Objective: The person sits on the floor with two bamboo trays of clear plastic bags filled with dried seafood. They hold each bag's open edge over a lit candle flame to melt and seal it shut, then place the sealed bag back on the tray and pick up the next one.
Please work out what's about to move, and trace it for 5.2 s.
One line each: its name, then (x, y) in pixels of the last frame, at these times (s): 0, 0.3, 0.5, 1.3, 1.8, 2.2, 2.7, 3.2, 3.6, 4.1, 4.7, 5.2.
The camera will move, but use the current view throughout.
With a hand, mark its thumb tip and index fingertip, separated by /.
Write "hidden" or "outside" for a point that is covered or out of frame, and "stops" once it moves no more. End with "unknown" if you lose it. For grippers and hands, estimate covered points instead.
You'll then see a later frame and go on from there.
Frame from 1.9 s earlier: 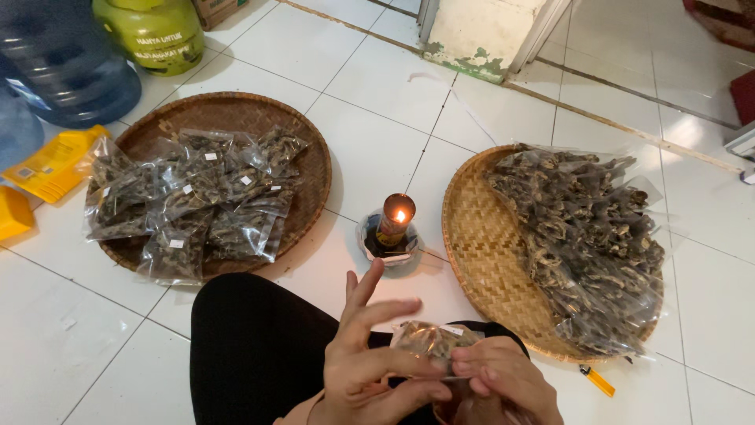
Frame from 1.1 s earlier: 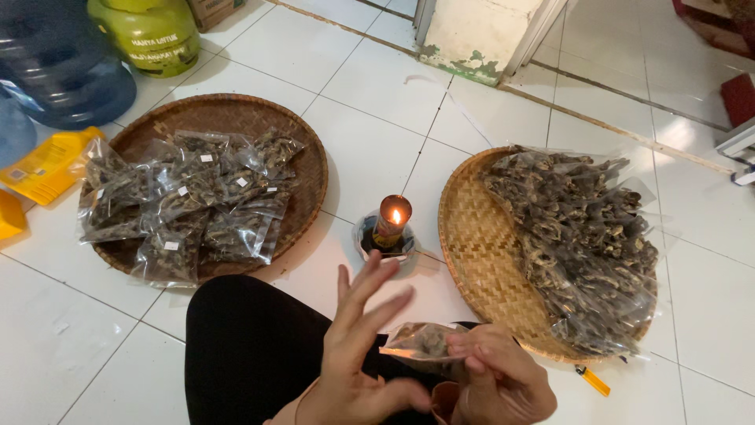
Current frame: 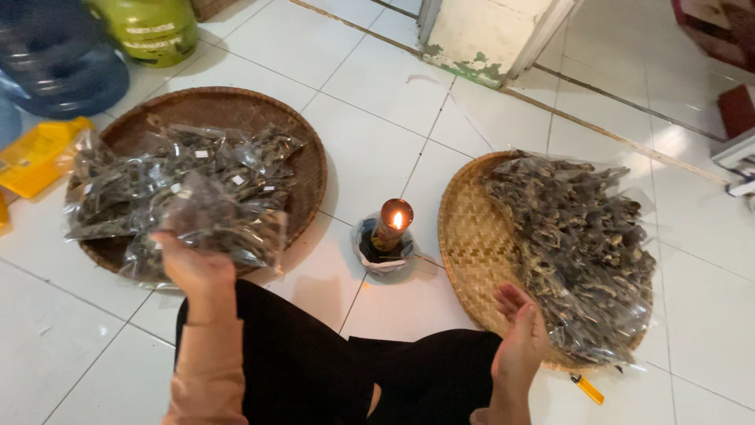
clear plastic bag of dried seafood: (221, 224) (197, 168) stops
clear plastic bag of dried seafood: (596, 323) (596, 323) (596, 323) (588, 336) (655, 355) (493, 326) (457, 304) (417, 312) (418, 299) (417, 293) (405, 282) (426, 297)
left hand: (144, 230)/(170, 197) (116, 183)/(116, 183) (206, 218)/(189, 209) (309, 269)/(301, 256) (416, 331)/(402, 287) (466, 336)/(458, 291) (437, 317)/(408, 258) (379, 278)/(401, 268) (362, 253)/(391, 239) (360, 255)/(390, 238) (373, 265)/(400, 253) (385, 273)/(407, 266)
right hand: (534, 304)/(512, 288) (590, 344)/(591, 339) (577, 330)/(590, 333) (607, 364)/(619, 385) (692, 396)/(694, 401) (514, 315)/(521, 299) (464, 303)/(461, 295) (439, 368)/(438, 347) (460, 359)/(452, 336) (478, 364)/(477, 337) (452, 289)/(452, 276) (461, 304)/(482, 296)

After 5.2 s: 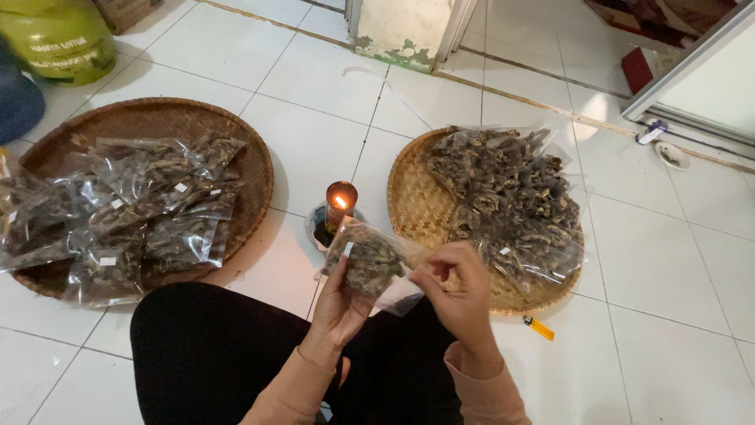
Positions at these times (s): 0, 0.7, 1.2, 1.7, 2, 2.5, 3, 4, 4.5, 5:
clear plastic bag of dried seafood: (372, 264) (404, 272) (397, 293) (395, 302) (391, 306) (407, 311) (394, 322) (395, 306) (393, 300) (392, 296)
left hand: (343, 258)/(364, 249) (356, 278)/(307, 241) (397, 266)/(389, 253) (389, 265)/(387, 262) (388, 269)/(388, 267) (394, 275)/(403, 276) (374, 273)/(370, 260) (358, 264)/(382, 257) (358, 265)/(377, 257) (372, 276)/(383, 262)
right hand: (413, 272)/(429, 260) (446, 253)/(442, 255) (424, 260)/(416, 250) (411, 266)/(413, 258) (409, 278)/(414, 260) (447, 276)/(441, 272) (437, 272)/(434, 263) (463, 325)/(461, 294) (436, 319)/(449, 300) (429, 305)/(437, 301)

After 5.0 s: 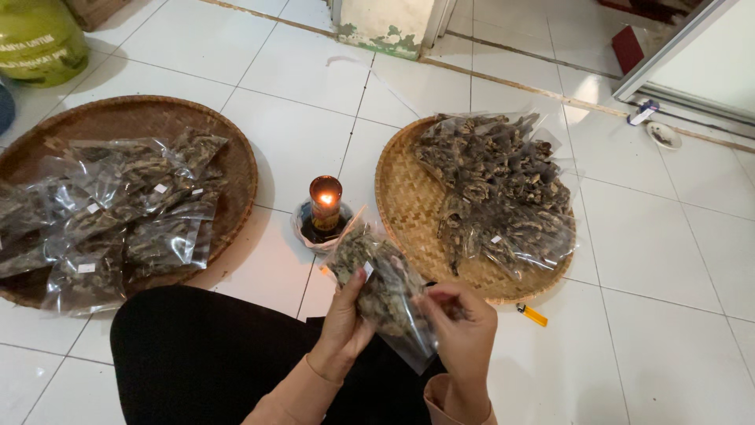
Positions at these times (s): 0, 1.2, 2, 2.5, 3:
clear plastic bag of dried seafood: (382, 289) (396, 282) (397, 281) (409, 273) (397, 274)
left hand: (361, 271)/(373, 255) (367, 264)/(390, 262) (388, 251)/(388, 225) (397, 249)/(383, 218) (369, 245)/(351, 234)
right hand: (420, 298)/(428, 293) (466, 302)/(479, 265) (447, 245)/(438, 245) (462, 243)/(458, 238) (450, 240)/(457, 237)

